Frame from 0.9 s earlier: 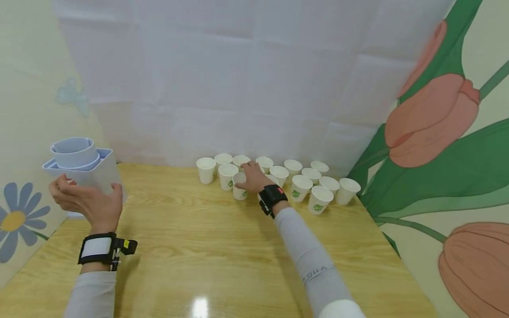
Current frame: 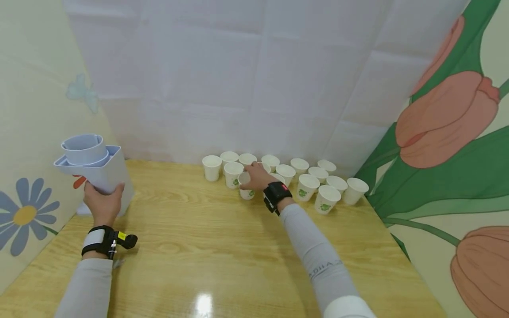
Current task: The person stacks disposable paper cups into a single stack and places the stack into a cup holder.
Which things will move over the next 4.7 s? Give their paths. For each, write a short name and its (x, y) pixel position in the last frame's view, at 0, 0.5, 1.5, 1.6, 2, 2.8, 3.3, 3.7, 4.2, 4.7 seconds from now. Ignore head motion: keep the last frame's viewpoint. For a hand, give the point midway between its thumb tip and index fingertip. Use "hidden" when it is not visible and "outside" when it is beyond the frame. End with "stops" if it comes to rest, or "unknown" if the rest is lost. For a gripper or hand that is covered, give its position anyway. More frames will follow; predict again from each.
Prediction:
light blue plastic cup holder: (96, 175) (110, 177) (145, 193) (144, 193) (142, 195) stops
white paper cup with green logo: (247, 186) (241, 190) (210, 215) (210, 216) (209, 217) (213, 217) (213, 217) (213, 217) (213, 216) (217, 215)
left hand: (120, 178) (135, 180) (171, 199) (171, 199) (164, 195) (125, 205) (195, 207) (220, 195) (228, 195) (234, 200)
right hand: (251, 179) (248, 184) (214, 208) (213, 209) (214, 209) (247, 188) (270, 182) (278, 176) (277, 177) (277, 181)

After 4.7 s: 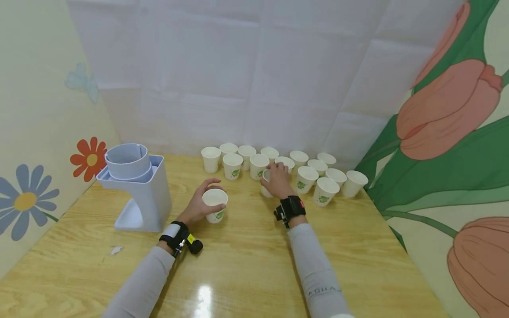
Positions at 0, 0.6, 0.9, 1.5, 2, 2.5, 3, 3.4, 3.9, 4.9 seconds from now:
white paper cup with green logo: (267, 183) (266, 189) (258, 187) (242, 176) (219, 187) (216, 191) (214, 194) (213, 194) (212, 195) (212, 198)
right hand: (275, 173) (272, 182) (263, 179) (251, 167) (228, 176) (222, 185) (217, 185) (217, 186) (216, 188) (215, 193)

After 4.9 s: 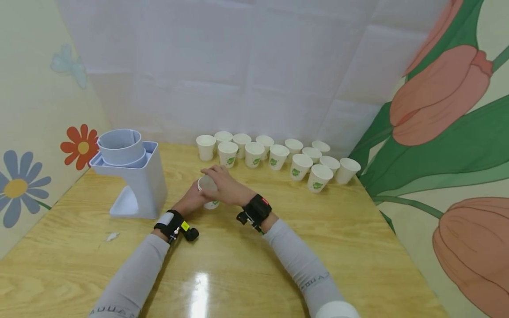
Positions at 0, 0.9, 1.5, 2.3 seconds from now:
right hand: (210, 182) (207, 143) stops

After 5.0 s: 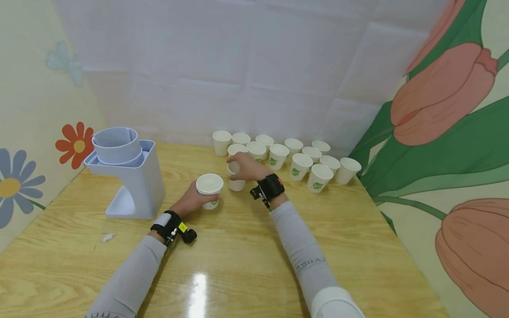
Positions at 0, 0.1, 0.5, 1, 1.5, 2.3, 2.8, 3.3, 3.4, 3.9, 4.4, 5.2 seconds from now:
white paper cup with green logo: (235, 177) (238, 177) (239, 174) (237, 166) (224, 166) (214, 174) (212, 177) (212, 178) (211, 178) (209, 181) stops
right hand: (239, 170) (241, 170) (242, 164) (244, 149) (236, 147) (223, 155) (216, 164) (213, 169) (213, 169) (210, 177) (208, 182) (218, 161)

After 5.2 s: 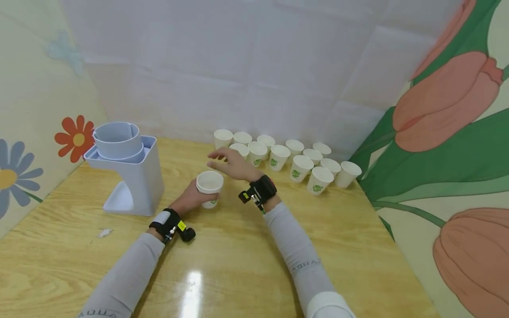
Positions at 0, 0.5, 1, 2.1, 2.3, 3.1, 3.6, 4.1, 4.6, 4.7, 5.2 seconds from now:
white paper cup with green logo: (239, 152) (235, 158) (234, 159) (234, 167) (235, 172) (236, 174) (237, 169) (232, 157) (223, 158) (221, 160) (214, 174)
right hand: (219, 160) (238, 148) (240, 152) (240, 162) (240, 163) (238, 164) (239, 157) (238, 144) (233, 143) (232, 145) (224, 155)

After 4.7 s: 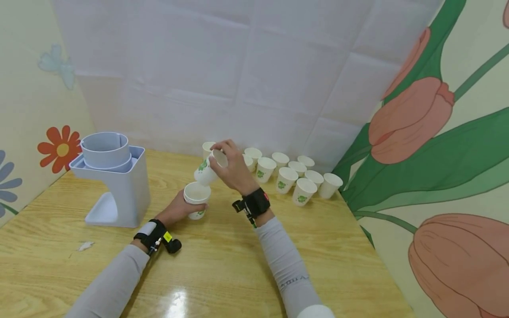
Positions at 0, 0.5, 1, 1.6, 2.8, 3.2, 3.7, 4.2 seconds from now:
white paper cup with green logo: (209, 168) (202, 181) (201, 184) (199, 187) stops
right hand: (220, 154) (212, 164) (209, 171) (207, 173) (199, 187) (196, 192) (194, 176) (205, 150)

